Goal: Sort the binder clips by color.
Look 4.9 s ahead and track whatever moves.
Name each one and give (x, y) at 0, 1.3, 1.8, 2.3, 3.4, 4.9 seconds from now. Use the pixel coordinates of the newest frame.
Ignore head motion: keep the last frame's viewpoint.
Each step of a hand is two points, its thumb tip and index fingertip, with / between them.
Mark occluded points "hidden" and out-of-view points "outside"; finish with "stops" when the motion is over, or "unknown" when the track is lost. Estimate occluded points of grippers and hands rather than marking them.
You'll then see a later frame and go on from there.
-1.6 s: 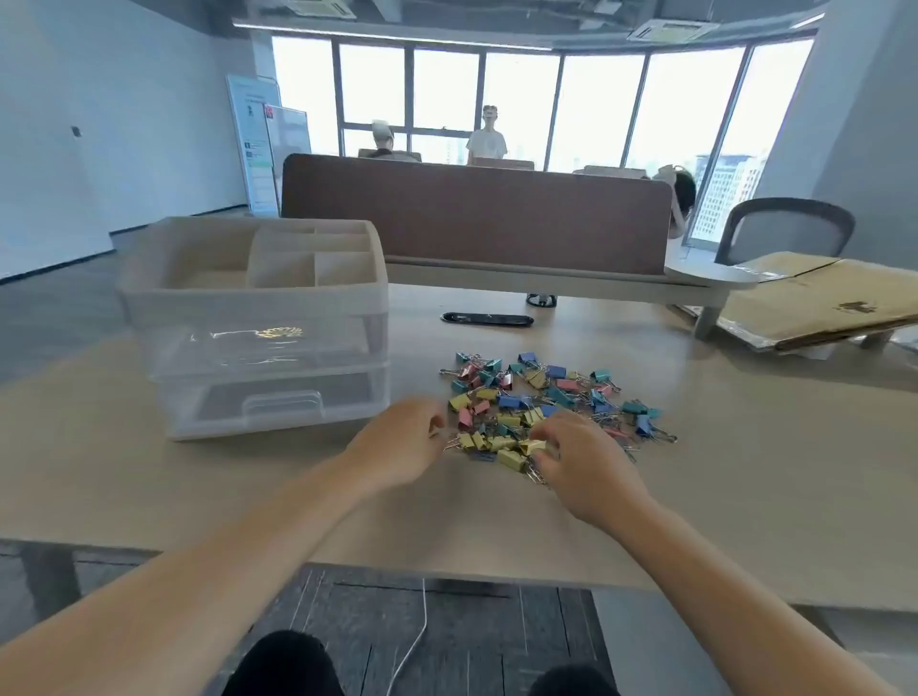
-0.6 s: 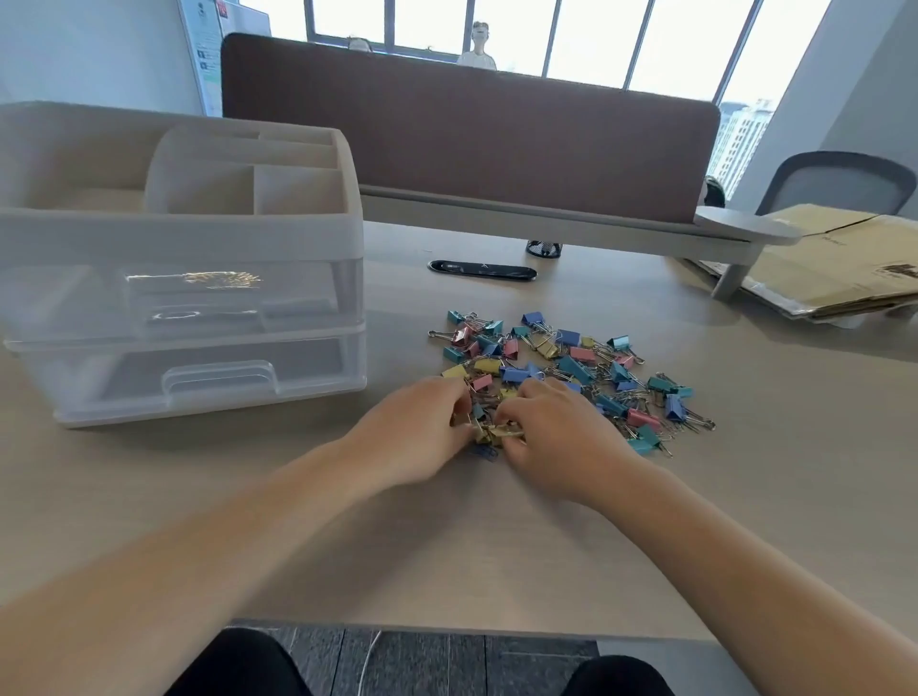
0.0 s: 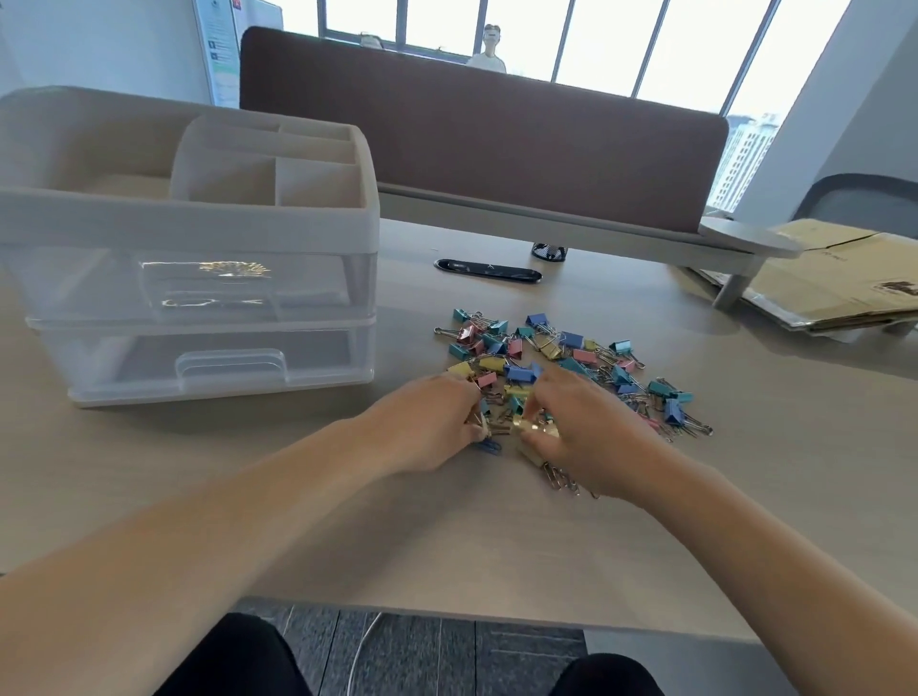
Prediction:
bunch of yellow binder clips: (536, 429) (522, 439) hidden hidden (681, 419) hidden
left hand: (485, 424)/(467, 421) (482, 406)/(472, 399) (493, 404)/(481, 399) (500, 401)/(490, 399) (604, 389)/(595, 393) (684, 430)/(690, 415)
right hand: (512, 424)/(519, 411) (522, 443)/(509, 415) (538, 438)/(538, 437) (533, 436)/(521, 422) (674, 397)/(666, 399) (775, 448)/(753, 416)

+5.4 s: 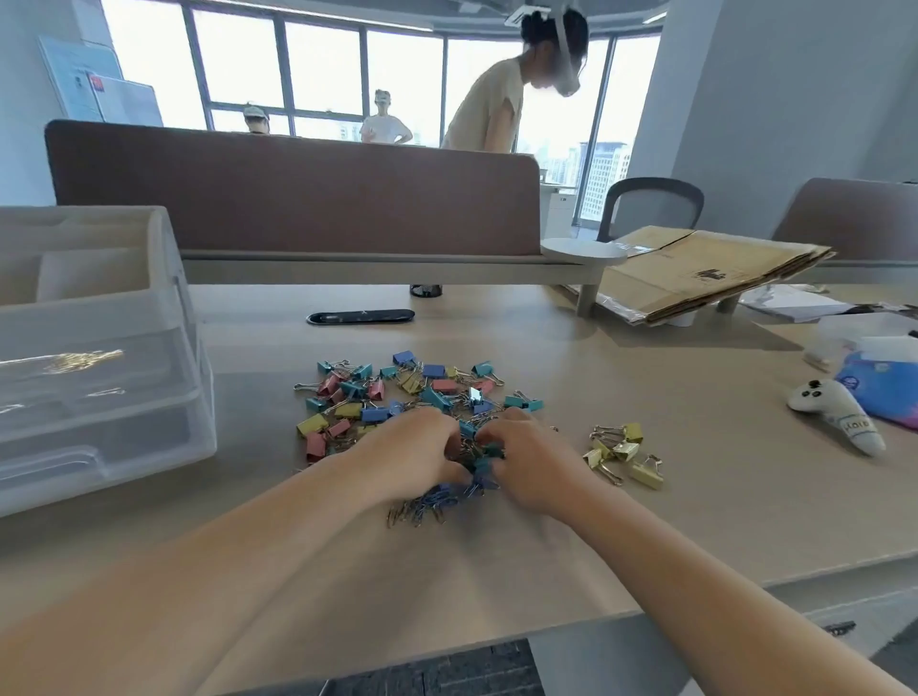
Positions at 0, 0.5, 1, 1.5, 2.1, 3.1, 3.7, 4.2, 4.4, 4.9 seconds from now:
blue binder clip: hidden hidden (438, 460) (435, 458) (442, 439) (595, 470) (613, 469) stops
teal binder clip: hidden hidden (467, 432) (467, 432) (468, 435) (641, 467) (641, 484) stops
teal binder clip: hidden hidden hidden hidden (477, 466) (477, 466) (477, 466) (477, 466) (477, 466) (487, 447)
left hand: (471, 473)/(452, 455) (454, 463)/(449, 460) (444, 439)/(451, 448) (442, 434)/(457, 440) (443, 417)/(451, 422) (595, 456)/(592, 461) (574, 452)/(598, 448) (461, 427)/(478, 427) (425, 423)/(445, 415) (451, 434)/(436, 431)
right hand: (495, 455)/(474, 430) (460, 471)/(473, 455) (479, 441)/(493, 446) (474, 463)/(472, 434) (484, 431)/(476, 436) (650, 455)/(650, 484) (643, 451)/(637, 468) (502, 463)/(494, 442) (469, 470)/(468, 442) (482, 458)/(479, 443)

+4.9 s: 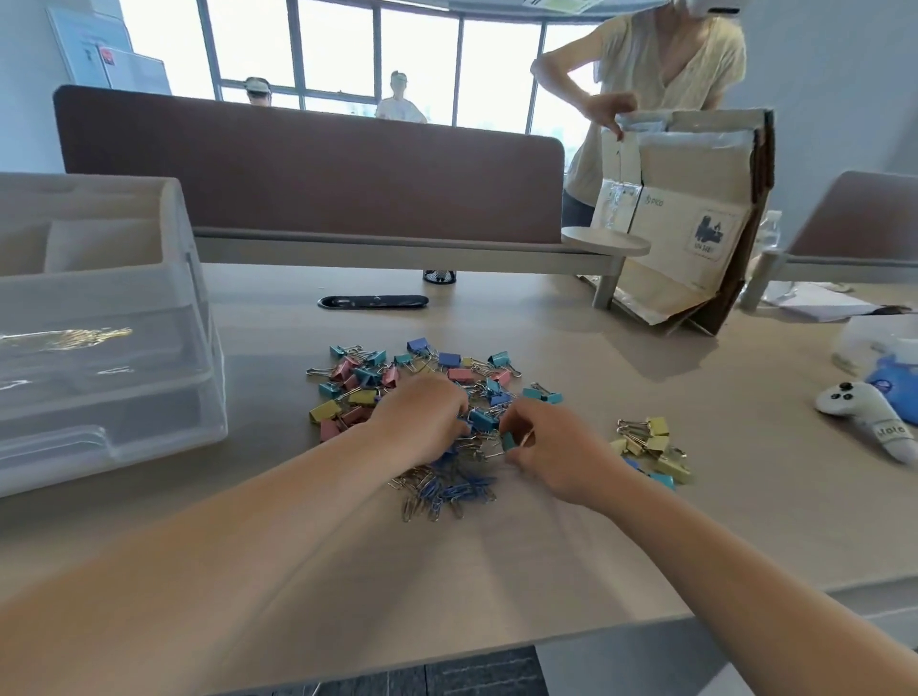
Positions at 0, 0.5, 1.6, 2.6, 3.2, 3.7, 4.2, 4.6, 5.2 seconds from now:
teal binder clip: (508, 441) hidden hidden (705, 432) (693, 448) (697, 440) stops
blue binder clip: hidden hidden (443, 396) hidden (653, 456) (686, 477) stops
pink binder clip: hidden hidden hidden hidden (522, 437) (522, 437) (522, 437) (516, 419) (518, 379)
left hand: (470, 426)/(454, 422) (459, 419)/(442, 423) (452, 396)/(441, 389) (612, 454)/(599, 451) (659, 462)/(666, 439) (604, 439)/(616, 424) (521, 436)/(527, 418) (523, 433)/(523, 417) (523, 378)/(525, 371)
right hand: (503, 451)/(500, 436) (526, 411)/(502, 411) (478, 395)/(473, 392) (704, 415)/(691, 418) (722, 448)/(705, 423) (726, 451)/(700, 417) (572, 414)/(563, 393) (530, 420)/(535, 405) (554, 391)/(549, 377)

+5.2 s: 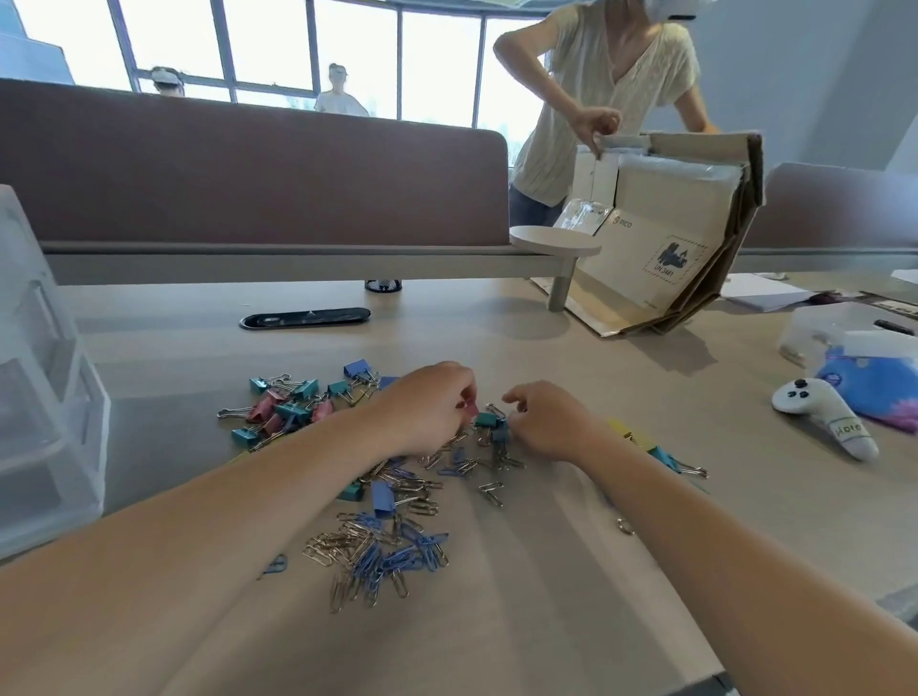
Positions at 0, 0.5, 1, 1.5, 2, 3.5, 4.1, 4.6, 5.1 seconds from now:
pink binder clip: (468, 410) (454, 387) (459, 397) (481, 410) hidden (606, 478) stops
blue binder clip: (499, 431) (501, 433) (503, 435) (506, 437) (518, 430) (648, 462) stops
bunch of teal binder clips: hidden hidden hidden hidden hidden hidden (467, 448) (474, 421) (445, 415)
left hand: (475, 408)/(476, 398) (457, 370)/(467, 376) (452, 397)/(475, 391) (465, 421)/(479, 416) (463, 425)/(485, 419) (571, 441)/(586, 434) (405, 415)/(433, 407) (406, 426)/(403, 396) (405, 419)/(393, 414)
right hand: (510, 414)/(504, 398) (515, 421)/(512, 420) (514, 432)/(519, 427) (496, 446)/(493, 438) (503, 447)/(504, 433) (645, 426)/(620, 416) (476, 444)/(467, 427) (470, 429)/(468, 425) (431, 426)/(434, 408)

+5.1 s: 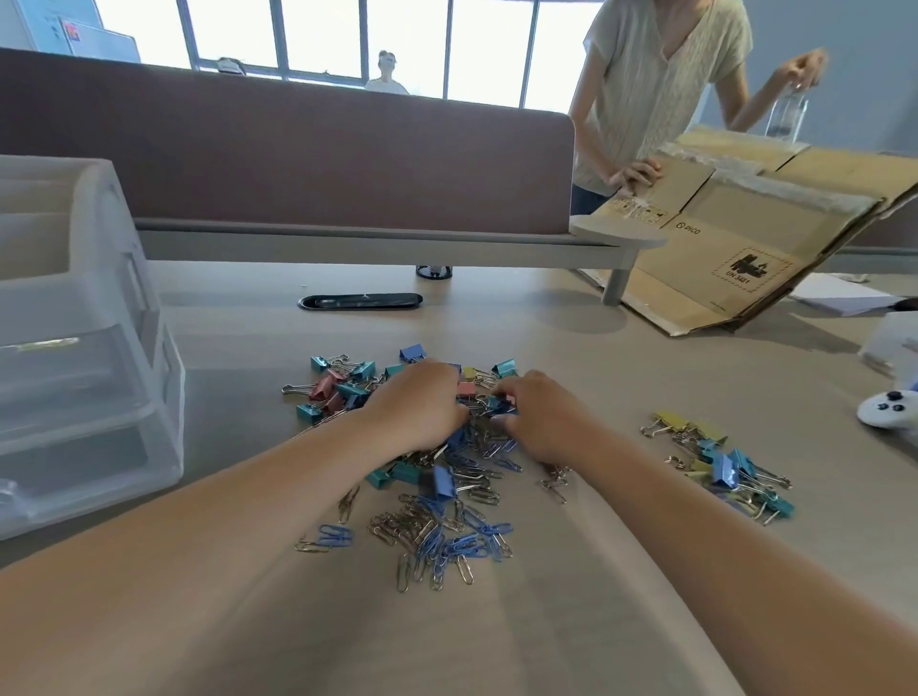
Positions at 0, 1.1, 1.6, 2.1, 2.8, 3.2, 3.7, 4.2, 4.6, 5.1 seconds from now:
bunch of teal binder clips: (503, 405) (499, 397) (497, 400) (513, 374) (720, 412) (710, 450) (674, 453) stops
teal binder clip: hidden (456, 383) (453, 379) (461, 371) (597, 417) (672, 442) hidden hidden hidden hidden
bunch of yellow binder clips: hidden hidden hidden hidden hidden hidden hidden hidden (410, 447) (404, 405)
left hand: (465, 406)/(452, 400) (467, 386)/(462, 371) (463, 383)/(458, 368) (479, 374)/(468, 360) (668, 414)/(647, 445) (677, 450)/(681, 432) (645, 425)/(651, 423) (484, 439)/(492, 438) (392, 450)/(407, 438) (388, 439)/(414, 400)
right hand: (490, 415)/(492, 397) (481, 403)/(515, 393) (485, 406)/(506, 404) (516, 388)/(536, 408) (715, 419)/(725, 429) (718, 445)/(730, 422) (730, 435)/(712, 412) (542, 451)/(530, 437) (432, 491)/(433, 446) (422, 428)/(439, 425)

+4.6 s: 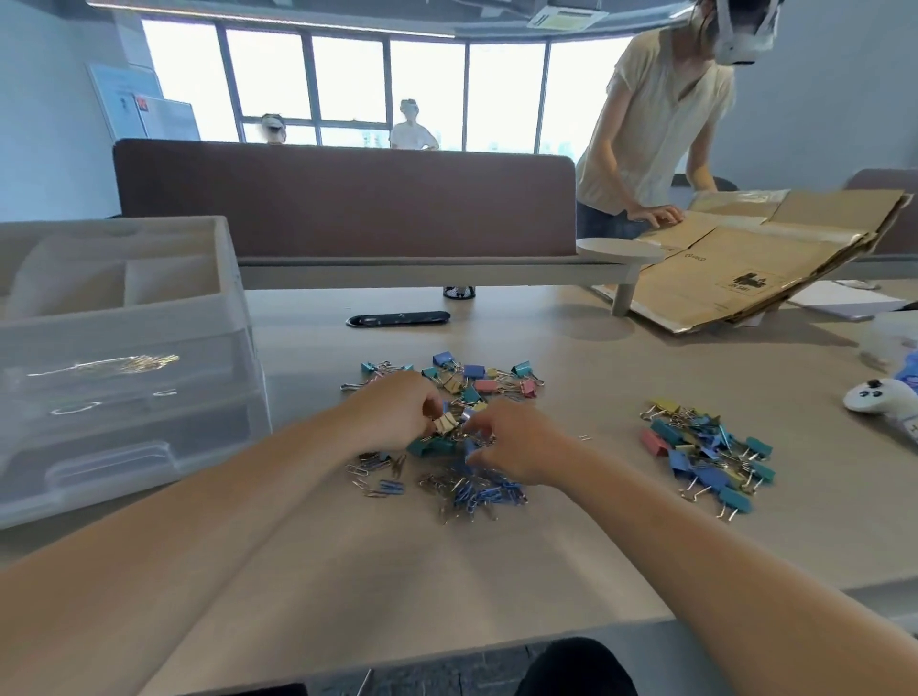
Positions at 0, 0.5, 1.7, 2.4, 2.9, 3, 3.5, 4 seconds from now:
bunch of blue binder clips: hidden (436, 407) (471, 410) (463, 413) (453, 426) (454, 425) (459, 427) (466, 421)
bunch of yellow binder clips: (445, 422) (438, 392) (412, 387) hidden hidden hidden (434, 445) (433, 447)
left hand: (431, 422)/(442, 415) (427, 418)/(447, 389) (407, 393)/(424, 378) (421, 426)/(415, 417) (416, 420)/(426, 416) (415, 412)/(427, 410) (420, 437)/(432, 435) (422, 444)/(431, 432)
right hand: (463, 455)/(462, 424) (453, 406)/(467, 405) (467, 410)/(472, 410) (432, 431)/(451, 424) (436, 449)/(445, 439) (441, 444)/(445, 437) (446, 443)/(449, 438) (455, 437)/(456, 434)

